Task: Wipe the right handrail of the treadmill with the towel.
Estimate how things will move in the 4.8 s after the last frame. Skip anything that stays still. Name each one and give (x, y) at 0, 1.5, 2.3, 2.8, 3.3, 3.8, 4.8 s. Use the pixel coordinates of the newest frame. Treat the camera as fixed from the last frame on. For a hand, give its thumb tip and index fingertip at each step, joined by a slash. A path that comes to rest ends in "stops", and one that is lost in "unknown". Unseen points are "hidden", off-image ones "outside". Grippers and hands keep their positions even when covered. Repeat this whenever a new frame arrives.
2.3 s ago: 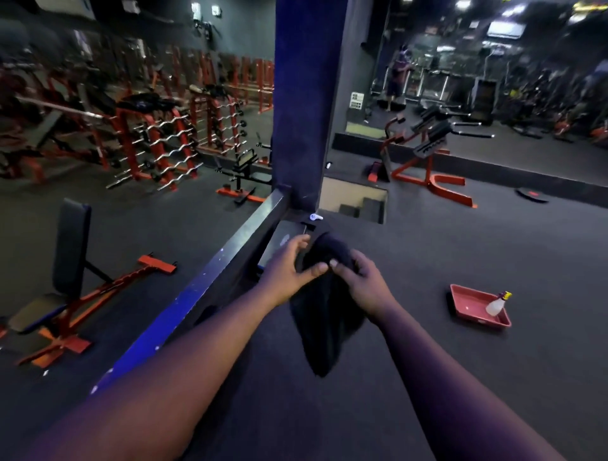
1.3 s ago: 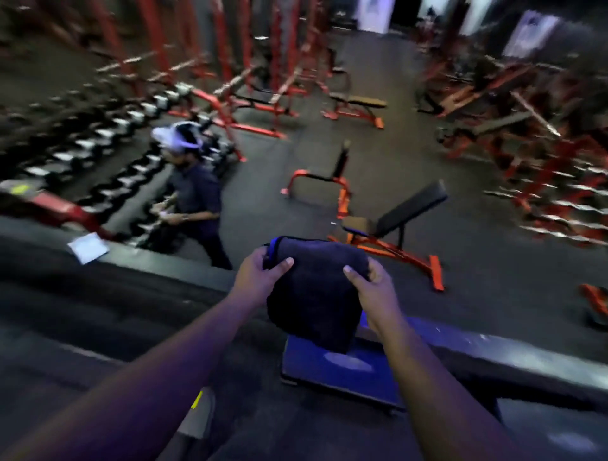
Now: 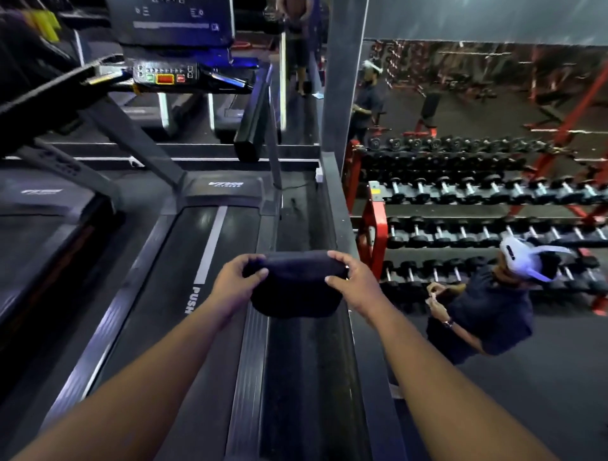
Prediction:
dark navy towel: (296, 283) (250, 131) (250, 134) (252, 134) (254, 122) (258, 107) (262, 100)
left hand: (272, 280)/(267, 262) (242, 114)/(227, 114) (252, 109)/(232, 106) (255, 115)/(236, 108) (263, 110)/(241, 103) (268, 96)/(248, 92) (273, 98)/(252, 91)
right hand: (328, 281)/(326, 255) (244, 110)/(244, 103) (246, 108)/(245, 101) (249, 107)/(251, 97) (248, 104)/(248, 94) (253, 91)/(255, 83) (260, 84)/(262, 78)

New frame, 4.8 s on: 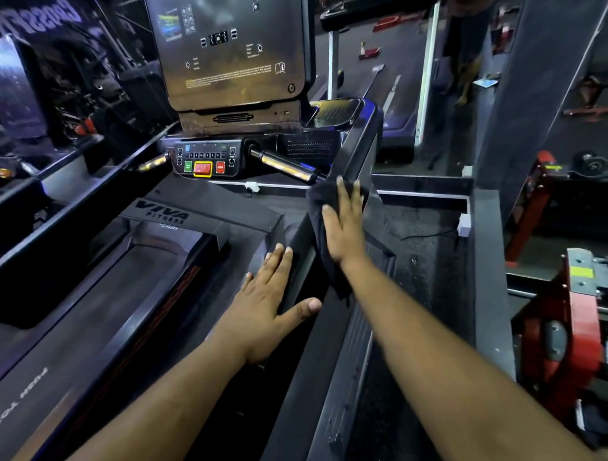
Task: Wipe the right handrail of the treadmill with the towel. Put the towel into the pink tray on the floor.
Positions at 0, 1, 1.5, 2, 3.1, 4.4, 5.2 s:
dark navy towel: (329, 228) (328, 214) (330, 239) (311, 244) (246, 428) outside hidden
left hand: (317, 302)/(289, 246) (317, 303)/(288, 248) (315, 304)/(285, 246) (277, 345)/(250, 280) outside/(221, 356) outside unknown
right hand: (324, 201)/(335, 177) (316, 187)/(316, 173) (332, 220)/(351, 212) (296, 233)/(304, 214) (245, 396)/(291, 355) outside unknown

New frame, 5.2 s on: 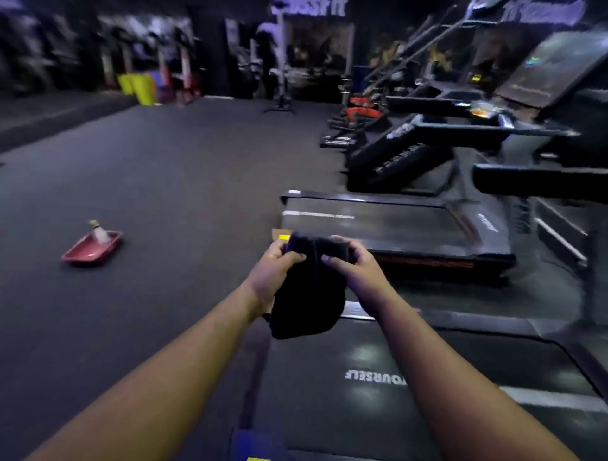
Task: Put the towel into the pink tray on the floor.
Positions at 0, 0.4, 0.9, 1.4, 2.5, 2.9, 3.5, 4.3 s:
dark navy towel: (309, 285) (207, 278) (67, 265) (22, 253) outside (9, 174) (30, 181) (56, 216)
left hand: (298, 261)/(298, 246) (185, 271)/(183, 260) (26, 268)/(8, 269) outside outside outside (18, 183)/(21, 181) (52, 220)/(52, 221)
right hand: (316, 263)/(322, 246) (213, 254)/(224, 242) (87, 224)/(100, 221) (47, 201)/(74, 207) (8, 175)/(10, 164) (22, 165)/(20, 164) (40, 176)/(39, 177) (68, 215)/(68, 215)

